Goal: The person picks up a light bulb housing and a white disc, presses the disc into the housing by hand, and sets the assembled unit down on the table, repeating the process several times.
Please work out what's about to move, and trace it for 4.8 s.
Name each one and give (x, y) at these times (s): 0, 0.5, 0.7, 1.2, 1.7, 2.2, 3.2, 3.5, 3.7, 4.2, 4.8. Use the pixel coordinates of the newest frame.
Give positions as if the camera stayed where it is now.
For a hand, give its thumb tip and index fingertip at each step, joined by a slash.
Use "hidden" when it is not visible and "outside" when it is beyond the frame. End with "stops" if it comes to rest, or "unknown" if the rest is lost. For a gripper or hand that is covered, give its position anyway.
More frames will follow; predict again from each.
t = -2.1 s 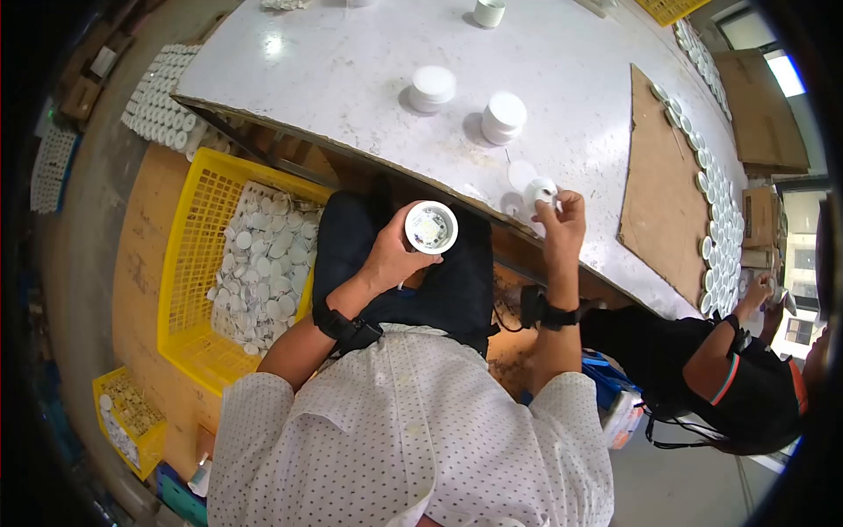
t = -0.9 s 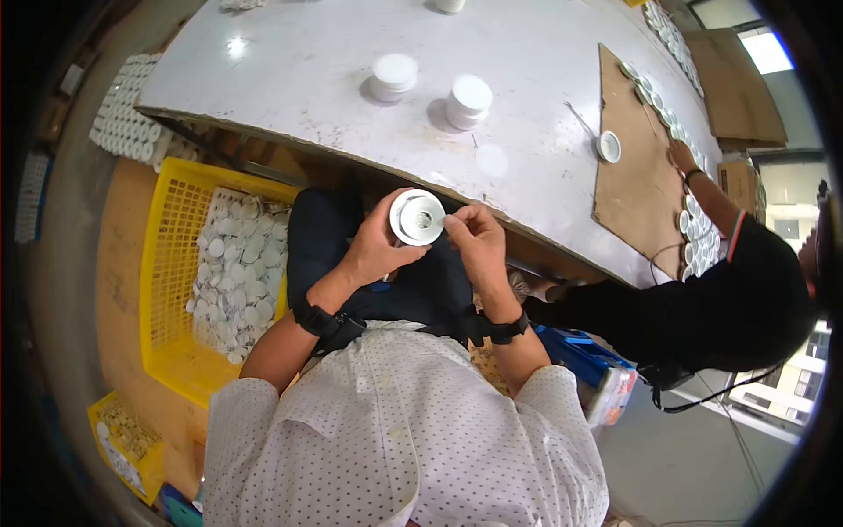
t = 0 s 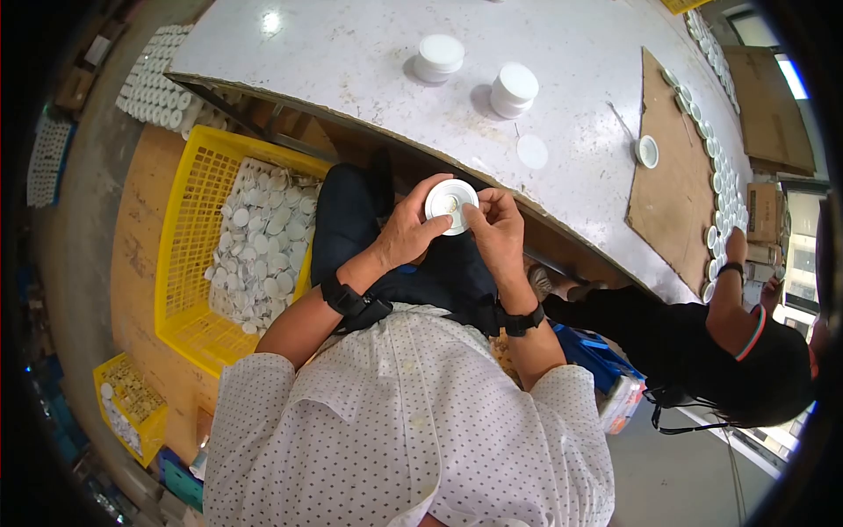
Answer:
white round lamp housing: (452, 207) (446, 207) (444, 208) (441, 211) (439, 214) (442, 214) (435, 217) (420, 211) (423, 211) (429, 209) (438, 206)
white reflector ring: (452, 206) (446, 206) (444, 207) (441, 209) (439, 213) (442, 213) (435, 217) (420, 211) (423, 211) hidden hidden
thin white disc: hidden hidden hidden hidden hidden hidden (518, 81) (518, 81) (523, 83) (534, 147) (438, 203)
left hand: (450, 218)/(450, 178) (436, 213)/(446, 180) (436, 212)/(444, 182) (431, 214)/(442, 184) (427, 217)/(443, 188) (446, 246)/(446, 183) (440, 250)/(437, 191) (428, 243)/(418, 187) (430, 243)/(420, 189) unknown
right hand: (466, 205)/(477, 199) (460, 202)/(470, 196) (457, 203)/(468, 197) (452, 205)/(463, 200) (449, 207)/(461, 204) (451, 208)/(464, 202) (541, 102)/(557, 111) (529, 79)/(535, 98) (542, 86)/(540, 100) (534, 144)/(537, 148) (445, 204)/(454, 198)

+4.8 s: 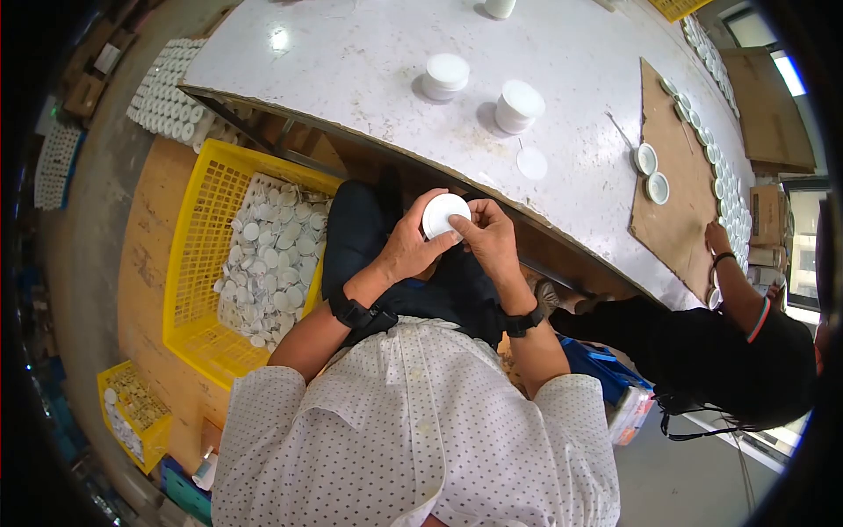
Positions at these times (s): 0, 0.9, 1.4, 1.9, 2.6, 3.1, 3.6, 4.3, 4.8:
white round lamp housing: (447, 219) (408, 214) (275, 256) hidden hidden hidden hidden hidden hidden
thin white disc: (447, 216) (408, 214) (275, 257) hidden hidden hidden hidden hidden hidden
white round lamp housing: (657, 188) (657, 188) (660, 184) (666, 231) (430, 234) (413, 229) (436, 217) (432, 217) (434, 225)
thin white disc: hidden hidden hidden hidden (521, 95) (524, 99) (519, 166) (433, 214) (434, 224)
left hand: (456, 236)/(447, 193) (406, 203)/(411, 189) (270, 252)/(267, 243) (317, 228)/(316, 216) (431, 266)/(440, 207) (423, 257)/(419, 205) (441, 250)/(438, 195) (438, 223)/(437, 193) (438, 228)/(438, 199)
right hand: (453, 217)/(462, 212) (484, 196)/(491, 192) (646, 184)/(672, 185) (649, 228)/(686, 228) (469, 229)/(472, 175) (542, 106)/(543, 122) (529, 175)/(520, 172) (460, 245)/(446, 220) (456, 251)/(446, 229)

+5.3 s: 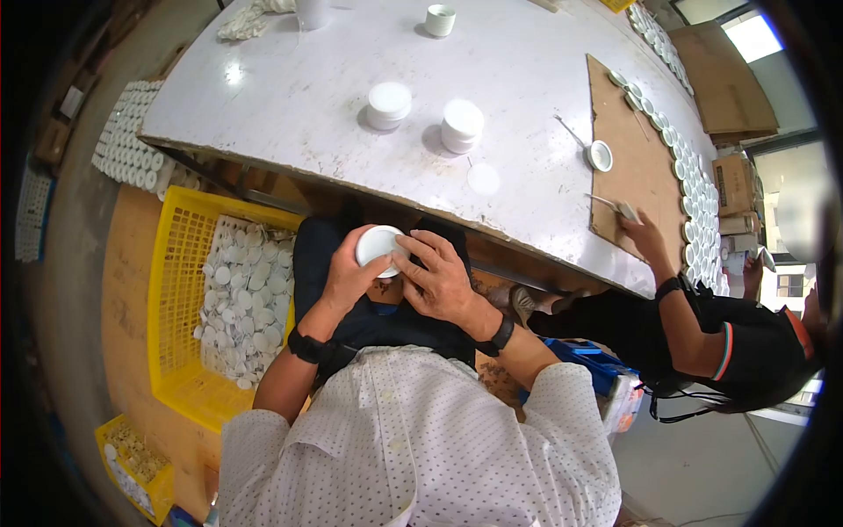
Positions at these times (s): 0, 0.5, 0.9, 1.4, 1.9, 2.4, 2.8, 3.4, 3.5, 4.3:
white round lamp housing: (382, 250) (252, 289) hidden hidden hidden hidden hidden hidden hidden hidden
thin white disc: (382, 250) (252, 288) hidden hidden hidden hidden hidden hidden hidden hidden
white round lamp housing: (627, 212) (576, 160) (579, 162) (413, 209) (364, 258) (366, 260) (367, 259) (385, 241) (385, 242) (391, 249)
thin white disc: hidden hidden hidden (459, 118) (459, 118) (474, 118) (487, 151) (434, 216) (424, 229) (393, 248)
left hand: (387, 256)/(378, 229) (252, 288)/(246, 283) (233, 327)/(223, 327) (406, 260)/(396, 195) (391, 281)/(373, 235) (392, 283)/(373, 240) (391, 281)/(374, 237) (407, 263)/(390, 216) (405, 264)/(389, 216) (391, 249)/(389, 223)
right hand: (413, 277)/(400, 253) (565, 172)/(592, 165) (569, 157)/(592, 158) (422, 241)/(445, 175) (472, 115)/(490, 118) (492, 114)/(495, 125) (502, 155)/(505, 153) (449, 213)/(447, 211) (438, 223)/(436, 221) (401, 241)/(415, 241)

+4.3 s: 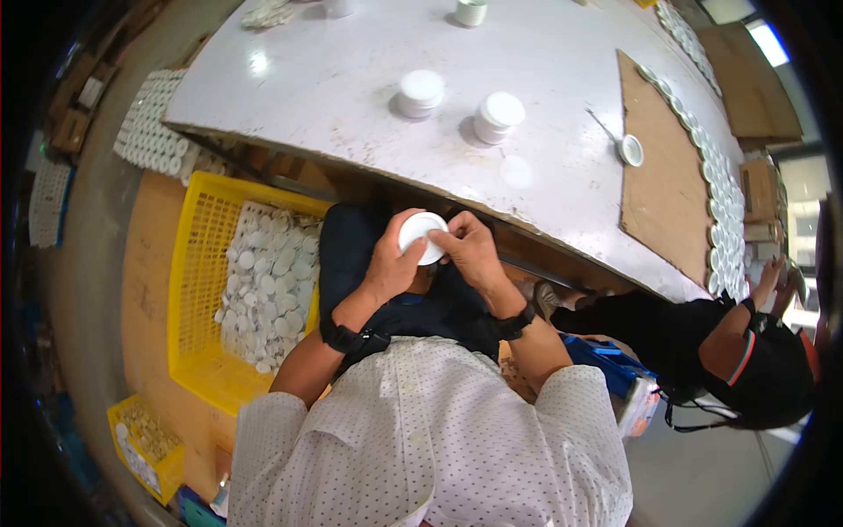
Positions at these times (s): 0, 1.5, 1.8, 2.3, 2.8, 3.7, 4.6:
white round lamp housing: (631, 150) (435, 252) (409, 256) (402, 256) (411, 245) (429, 236) (268, 309)
thin white disc: hidden (503, 109) (503, 109) (502, 110) (526, 154) (427, 237) (265, 311)
left hand: (422, 239)/(420, 212) (437, 284)/(437, 223) (419, 283)/(409, 238) (411, 283)/(401, 242) (421, 271)/(412, 230) (431, 244)/(423, 213) (269, 312)/(260, 302)
right hand: (432, 230)/(446, 231) (441, 285)/(429, 217) (517, 118)/(538, 121) (516, 108)/(520, 125) (538, 158)/(533, 154) (435, 233)/(450, 231) (624, 150)/(651, 146)

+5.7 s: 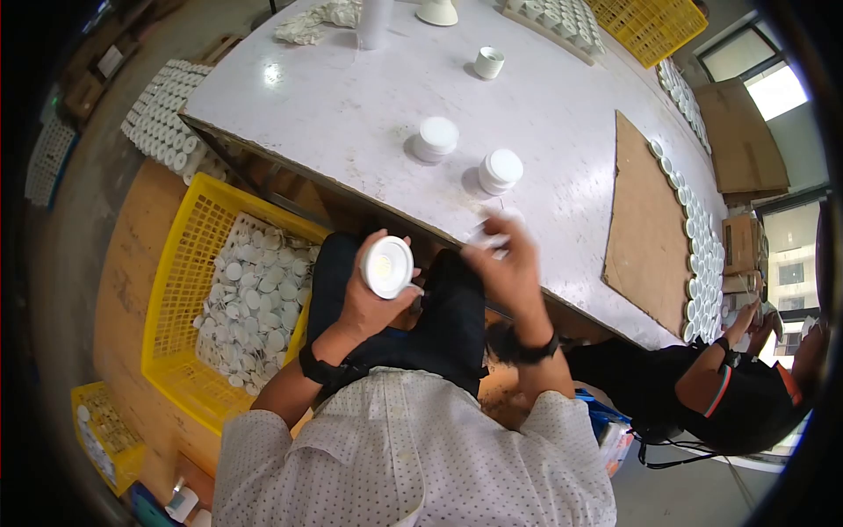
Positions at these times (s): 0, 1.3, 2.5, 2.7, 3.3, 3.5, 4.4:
white round lamp housing: (387, 266) (416, 274) (419, 281) (380, 261) (249, 327) hidden hidden
thin white disc: (504, 165) (493, 243) (415, 278) (374, 260) (247, 327) hidden hidden
white round lamp housing: hidden hidden hidden (648, 259) (648, 255) (649, 255) (424, 294)
left hand: (413, 290)/(387, 233) (426, 300)/(419, 250) (419, 279)/(416, 251) (379, 273)/(368, 239) (243, 321)/(241, 318) (235, 329)/(230, 331) (419, 321)/(421, 269)
right hand: (467, 247)/(485, 219) (502, 236)/(501, 240) (418, 270)/(434, 274) (439, 262)/(443, 262) (636, 250)/(657, 257) (637, 250)/(657, 258) (459, 270)/(473, 227)

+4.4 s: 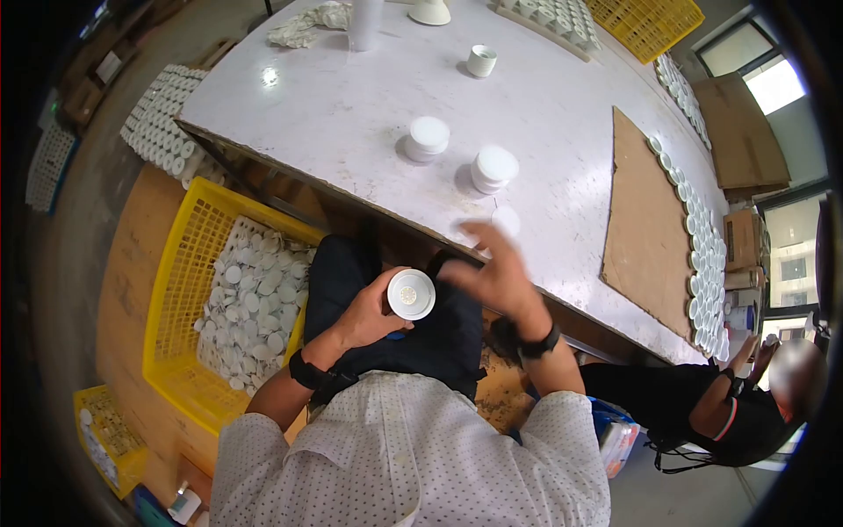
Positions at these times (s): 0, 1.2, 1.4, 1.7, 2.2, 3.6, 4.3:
white round lamp housing: (411, 295) (394, 282) (402, 243) (409, 251) (412, 270) (261, 304) hidden
thin white disc: (498, 162) (525, 170) (510, 185) (477, 226) (418, 265) (258, 305) hidden
left hand: (412, 322)/(413, 270) (407, 303)/(397, 259) (414, 262)/(404, 220) (419, 271)/(410, 230) (422, 284)/(417, 248) (252, 301)/(247, 295) (296, 285)/(294, 272)
right hand: (450, 270)/(463, 226) (535, 171)/(527, 174) (523, 191)/(512, 189) (484, 228)/(478, 232) (441, 291)/(426, 264) (613, 238)/(628, 229) (646, 252)/(660, 260)

